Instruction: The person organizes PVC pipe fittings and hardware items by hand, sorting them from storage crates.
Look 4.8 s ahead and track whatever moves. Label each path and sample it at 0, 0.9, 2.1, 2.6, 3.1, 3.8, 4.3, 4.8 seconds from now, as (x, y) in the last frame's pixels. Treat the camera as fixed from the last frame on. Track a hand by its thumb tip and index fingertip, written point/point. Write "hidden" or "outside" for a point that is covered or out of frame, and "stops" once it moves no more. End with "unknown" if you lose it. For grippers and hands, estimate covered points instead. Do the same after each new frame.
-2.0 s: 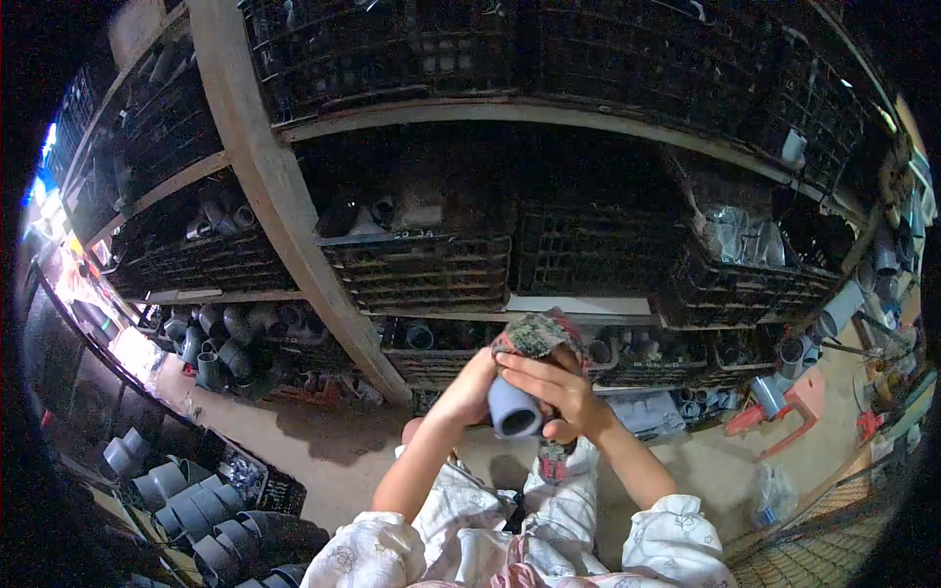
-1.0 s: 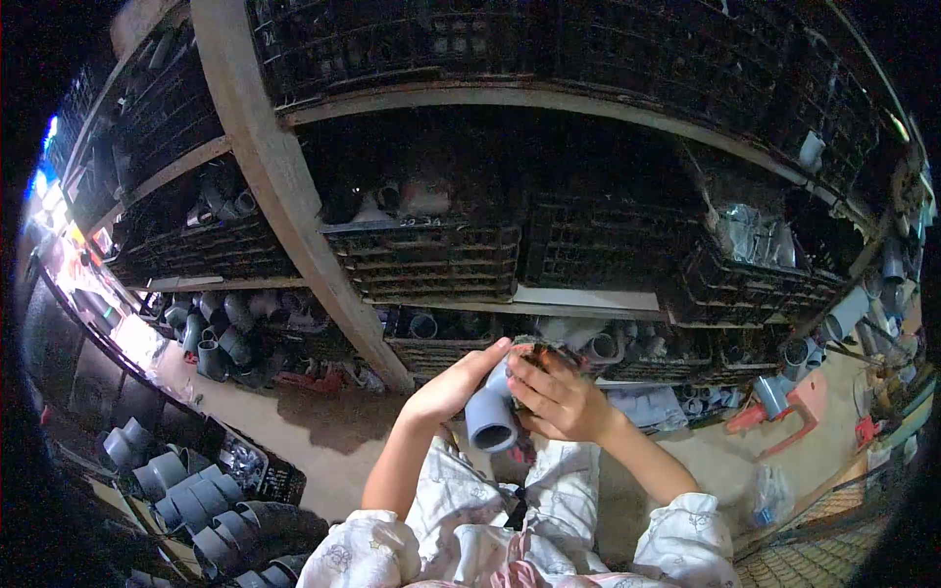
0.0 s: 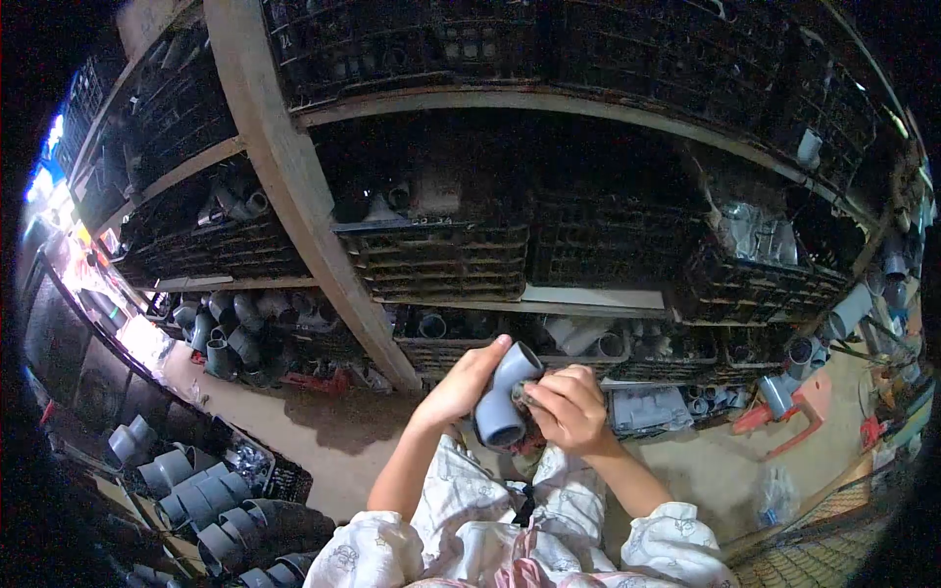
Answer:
gray PVC elbow fitting: (501, 394) (508, 372) (503, 356) (517, 364) (398, 157) (391, 178) (379, 188) (379, 188)
red and gray patterned rag: (531, 412) (540, 405) (517, 432) (547, 405) (610, 422) (645, 436) stops
left hand: (503, 337)/(517, 373) (504, 346)/(514, 338) (474, 333)/(506, 326) (494, 351)/(500, 336) (412, 162)/(394, 147) (403, 187)/(393, 162) (512, 190)/(504, 174) (516, 192)/(503, 172)
right hand: (527, 402)/(524, 386) (542, 371)/(543, 361) (526, 394)/(529, 384) (551, 355)/(550, 348) (643, 394)/(644, 387) (681, 410)/(681, 407) stops

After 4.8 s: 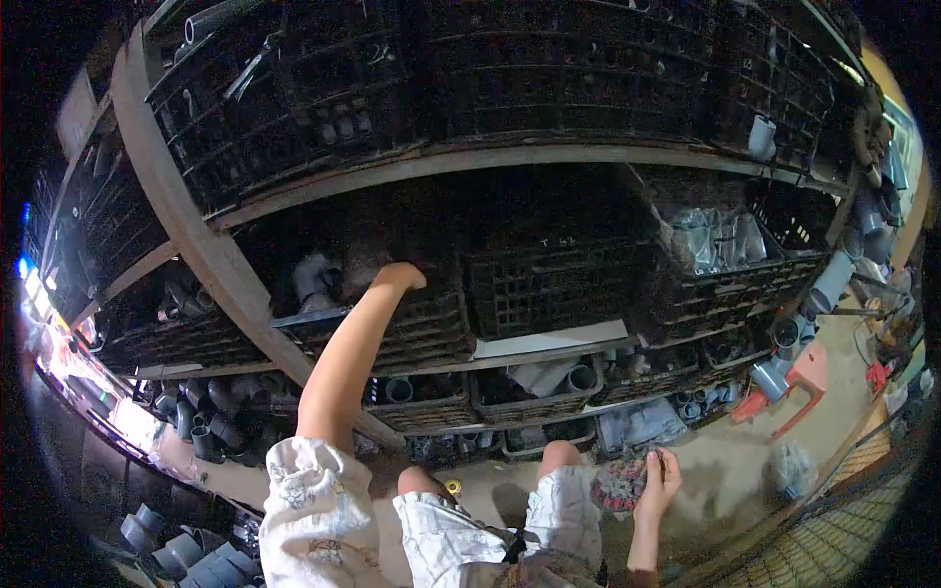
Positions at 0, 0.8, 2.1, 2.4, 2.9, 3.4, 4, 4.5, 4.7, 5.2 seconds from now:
gray PVC elbow fitting: hidden hidden hidden hidden hidden (387, 262) (454, 435) (494, 436) (509, 432) (495, 440)
red and gray patterned rag: (619, 484) (621, 490) (617, 494) (598, 488) (631, 496) (621, 501) (533, 441) (521, 487) (525, 483) (546, 450)
left hand: (443, 254)/(429, 233) (437, 264)/(419, 253) (327, 248)/(325, 228) (398, 265)/(393, 252) (433, 264)/(426, 246) (362, 252)/(362, 253) (415, 448)/(403, 439) (460, 465)/(470, 461) (475, 468)/(469, 448) (493, 471)/(470, 439)
right hand: (654, 454)/(656, 450) (658, 462)/(659, 458) (647, 467)/(648, 463) (626, 460)/(628, 455) (656, 468)/(658, 463) (647, 471)/(648, 468) (581, 420)/(592, 399) (496, 439)/(498, 407) (520, 422)/(520, 413) (553, 422)/(548, 410)

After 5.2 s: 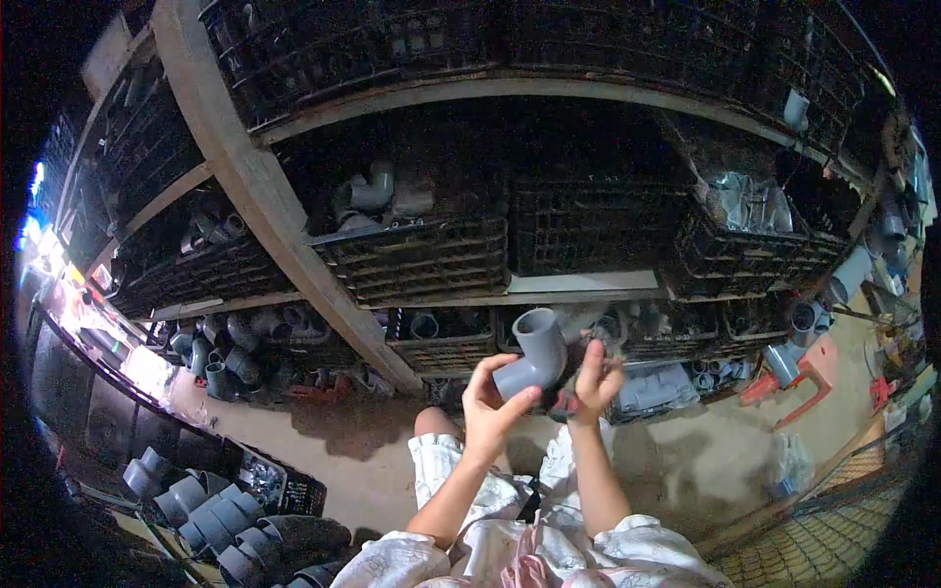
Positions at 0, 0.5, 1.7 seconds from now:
gray PVC elbow fitting: (538, 359) (500, 380) (509, 380)
red and gray patterned rag: (585, 376) (544, 406) (539, 416)
left hand: (535, 390)/(513, 357) (500, 370)/(491, 337) (518, 371)/(509, 346)
right hand: (595, 346)/(589, 336) (531, 371)/(524, 343) (523, 409)/(527, 399)

